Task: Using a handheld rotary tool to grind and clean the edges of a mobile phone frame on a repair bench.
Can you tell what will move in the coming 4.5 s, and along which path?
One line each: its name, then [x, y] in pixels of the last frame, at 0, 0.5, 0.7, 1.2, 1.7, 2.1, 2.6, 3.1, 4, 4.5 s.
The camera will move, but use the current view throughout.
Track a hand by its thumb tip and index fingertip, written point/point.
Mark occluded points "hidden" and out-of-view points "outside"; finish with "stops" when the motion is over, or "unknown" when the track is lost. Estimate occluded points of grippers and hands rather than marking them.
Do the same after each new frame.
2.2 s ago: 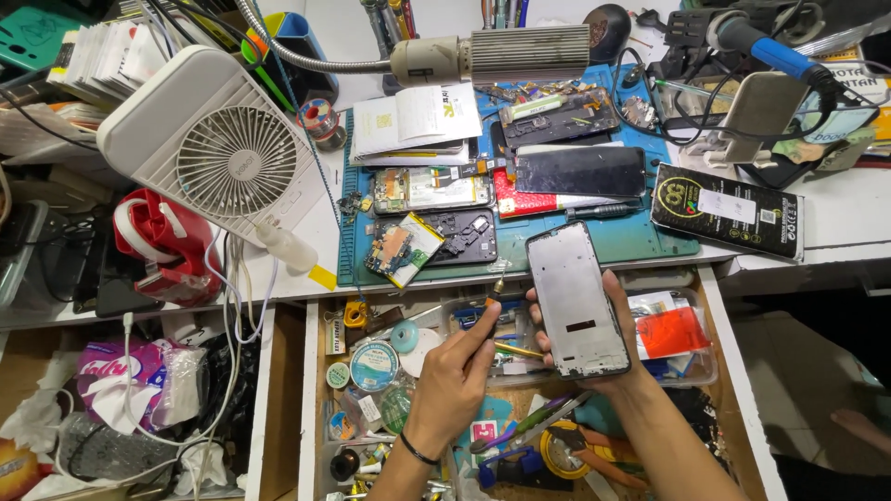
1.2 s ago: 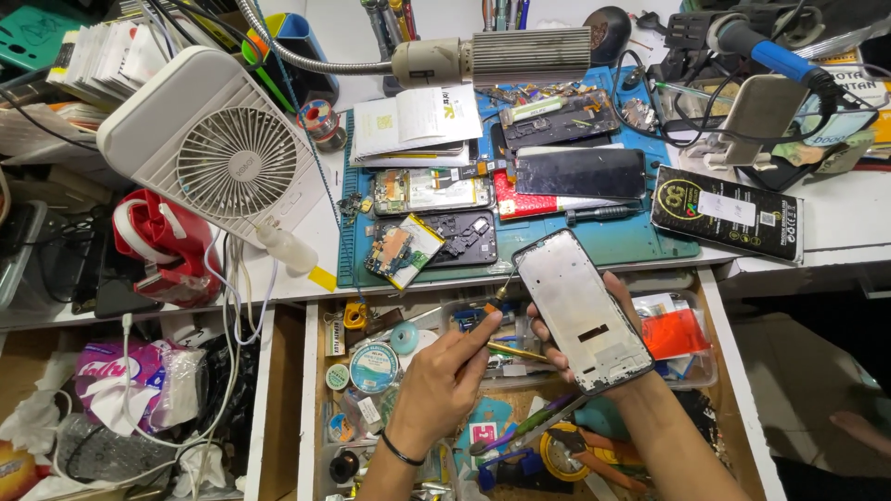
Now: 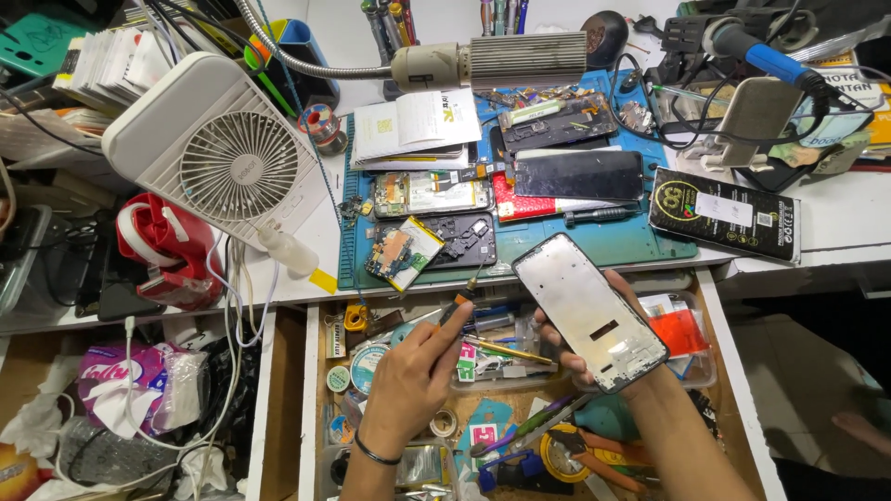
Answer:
black-edged silver phone frame: [589, 313] [585, 315] [584, 318] [579, 327] [554, 391] [565, 398] [562, 380] [644, 319] stops
black and orange rotary tool: [452, 309] [464, 324] [463, 326] [449, 333] [452, 380] [483, 394] [449, 362] [485, 336] [495, 342] [494, 337]
left hand: [458, 347]/[464, 303] [465, 351]/[470, 306] [460, 351]/[471, 309] [479, 353]/[453, 331] [486, 421]/[457, 376] [498, 418]/[485, 380] [495, 412]/[474, 314] [485, 358]/[484, 314] stops
right hand: [608, 273]/[540, 320] [605, 275]/[534, 322] [602, 277]/[533, 326] [589, 285]/[525, 344] [554, 344]/[511, 405] [581, 408]/[558, 367] [521, 358]/[526, 294] [573, 313]/[616, 250] [567, 327]/[607, 265] [571, 322]/[610, 261]

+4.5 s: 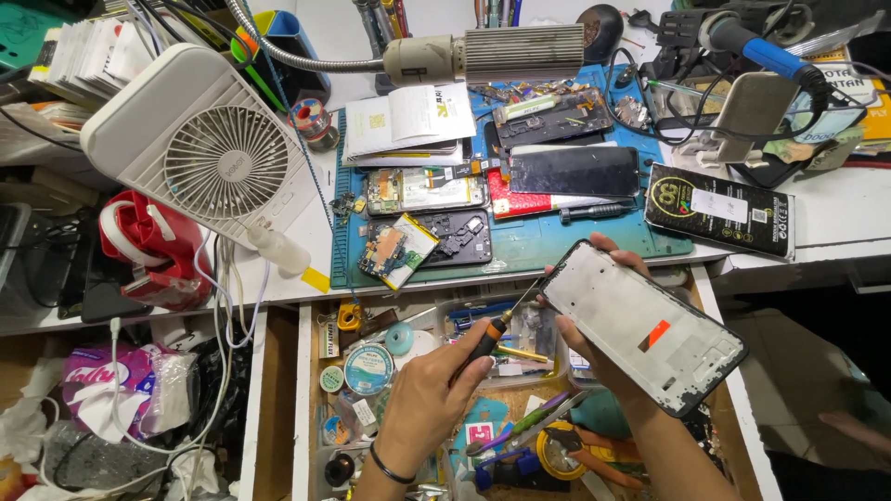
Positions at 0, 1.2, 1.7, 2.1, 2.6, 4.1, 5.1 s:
black-edged silver phone frame: [642, 327] [643, 329] [637, 330] [638, 333] [649, 327] [648, 328] [653, 310]
right hand: [567, 323]/[606, 261] [565, 325]/[605, 264] [559, 326]/[599, 264] [561, 325]/[602, 266] [567, 322]/[611, 262] [568, 321]/[612, 261] [585, 328]/[601, 255]

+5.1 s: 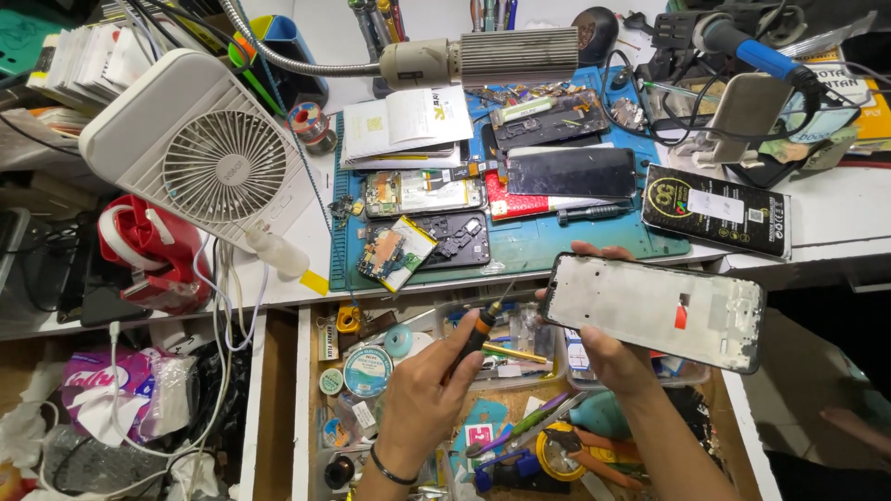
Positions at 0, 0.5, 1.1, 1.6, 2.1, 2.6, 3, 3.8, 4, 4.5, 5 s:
black-edged silver phone frame: [654, 312] [660, 284] [650, 310] [634, 330] [615, 340] [641, 301] [650, 281] [649, 275] stops
left hand: [477, 360]/[471, 312] [477, 357]/[471, 310] [485, 365]/[486, 320] [488, 362]/[488, 318] [493, 360]/[490, 315] [481, 358]/[478, 311] [474, 362]/[476, 318] [472, 363]/[480, 321] stops
right hand: [586, 330]/[601, 257] [718, 304]/[626, 254] [583, 336]/[593, 259] [560, 345]/[580, 272] [545, 350]/[563, 281] [585, 341]/[582, 265] [624, 322]/[584, 251] [634, 332]/[577, 253] [636, 326]/[582, 252] [647, 325]/[578, 255] [651, 326]/[577, 258]

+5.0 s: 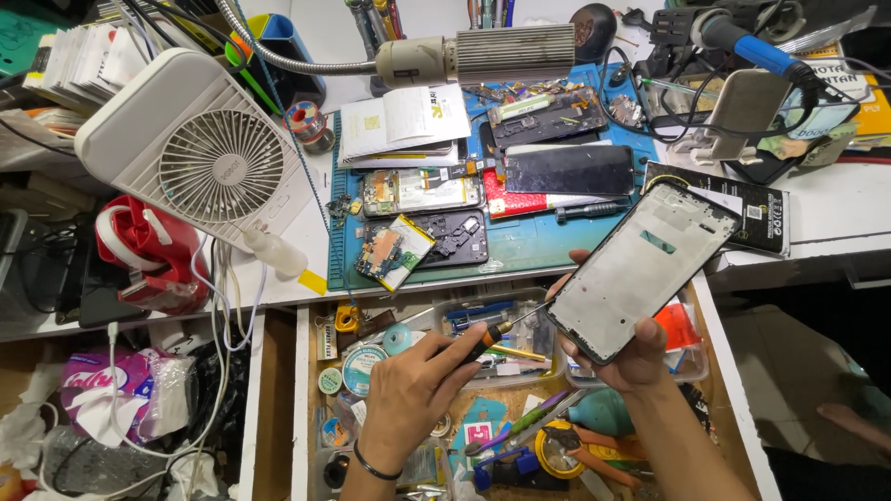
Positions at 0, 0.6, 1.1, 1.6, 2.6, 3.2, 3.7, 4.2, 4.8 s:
black-edged silver phone frame: [643, 271] [666, 272] [661, 283] [664, 288] [599, 358] [621, 350] [613, 354] [641, 335] [627, 346]
left hand: [473, 364]/[481, 323] [471, 363]/[475, 321] [475, 367]/[479, 326] [477, 366]/[477, 318] [492, 367]/[491, 324] stops
right hand: [647, 324]/[573, 256] [632, 332]/[594, 247] [611, 347]/[591, 252] [602, 343]/[593, 253] [531, 349]/[568, 282] [545, 347]/[580, 279] [538, 350]/[577, 281] [564, 346]/[596, 271] [551, 349]/[585, 277]

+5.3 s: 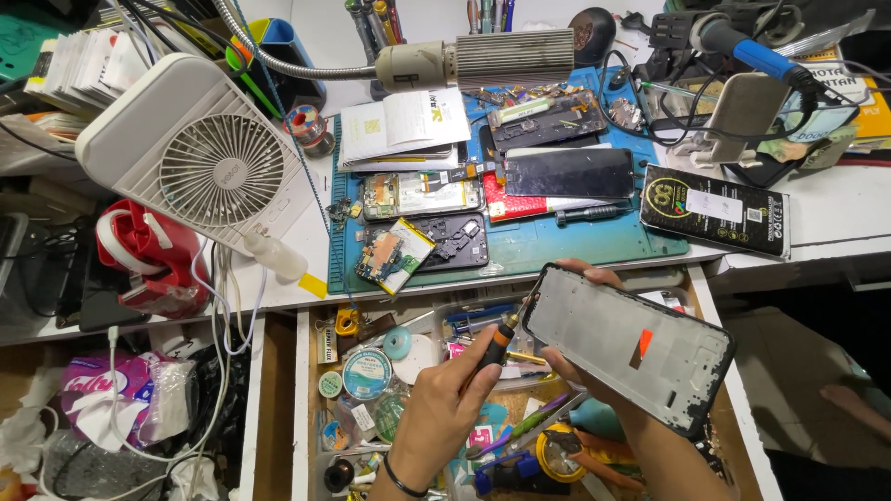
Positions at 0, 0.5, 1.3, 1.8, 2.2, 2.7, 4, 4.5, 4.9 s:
black-edged silver phone frame: [626, 348] [651, 309] [649, 284] [633, 270] [612, 275] [590, 288] [553, 306] stops
black and orange rotary tool: [496, 348] [491, 343] [487, 346] [492, 349] [492, 351] [489, 346] [475, 337] stops
left hand: [495, 370]/[492, 324] [489, 368]/[486, 320] [486, 368]/[483, 324] [489, 371]/[488, 329] [491, 372]/[490, 329] [488, 367]/[487, 324] [477, 360]/[471, 313] stops
right hand: [550, 351]/[584, 278] [584, 343]/[596, 265] [601, 342]/[583, 253] [637, 307]/[573, 251] [622, 315]/[553, 262] [604, 328]/[534, 274] [570, 349]/[512, 299] [574, 344]/[507, 309] [576, 350]/[506, 314]

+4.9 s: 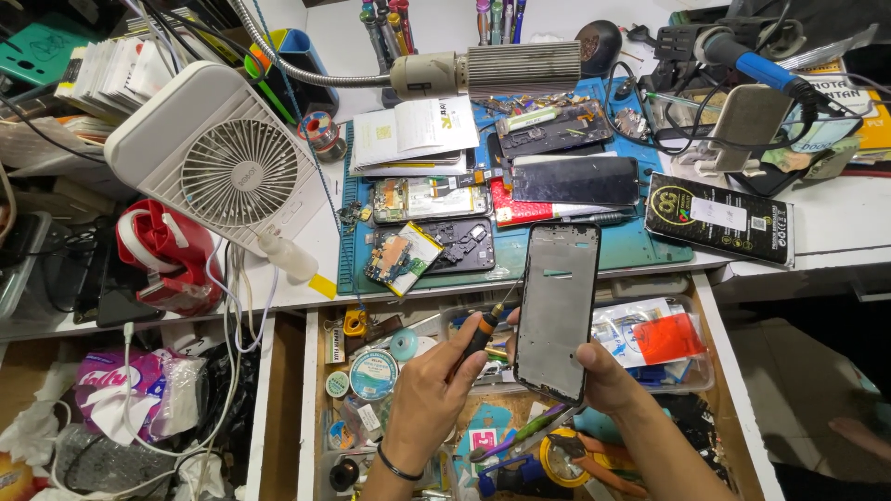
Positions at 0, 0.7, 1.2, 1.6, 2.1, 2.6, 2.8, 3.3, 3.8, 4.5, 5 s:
black-edged silver phone frame: [557, 313] [553, 319] [545, 329] [541, 335] [543, 332] [561, 311] [570, 303] [634, 289] [626, 289] [591, 304] [627, 277]
black and orange rotary tool: [480, 335] [475, 335] [468, 331] [461, 329] [463, 329] [482, 339] [488, 342] [500, 354] [486, 351] [489, 345] [490, 354]
left hand: [482, 358]/[475, 314] [479, 358]/[471, 312] [471, 355]/[463, 309] [464, 351]/[457, 305] [466, 351]/[458, 306] [484, 359]/[479, 315] [488, 362]/[485, 320] [500, 373]/[499, 330] [487, 372]/[485, 329] [488, 367]/[486, 323] [490, 373]/[489, 333]
right hand: [582, 350]/[514, 316] [580, 357]/[510, 322] [575, 367]/[503, 338] [572, 374]/[501, 347] [578, 372]/[500, 346] [590, 344]/[519, 315] [593, 336]/[525, 307] [615, 340]/[571, 268] [604, 342]/[561, 262] [573, 357]/[534, 290] [622, 319]/[571, 263]

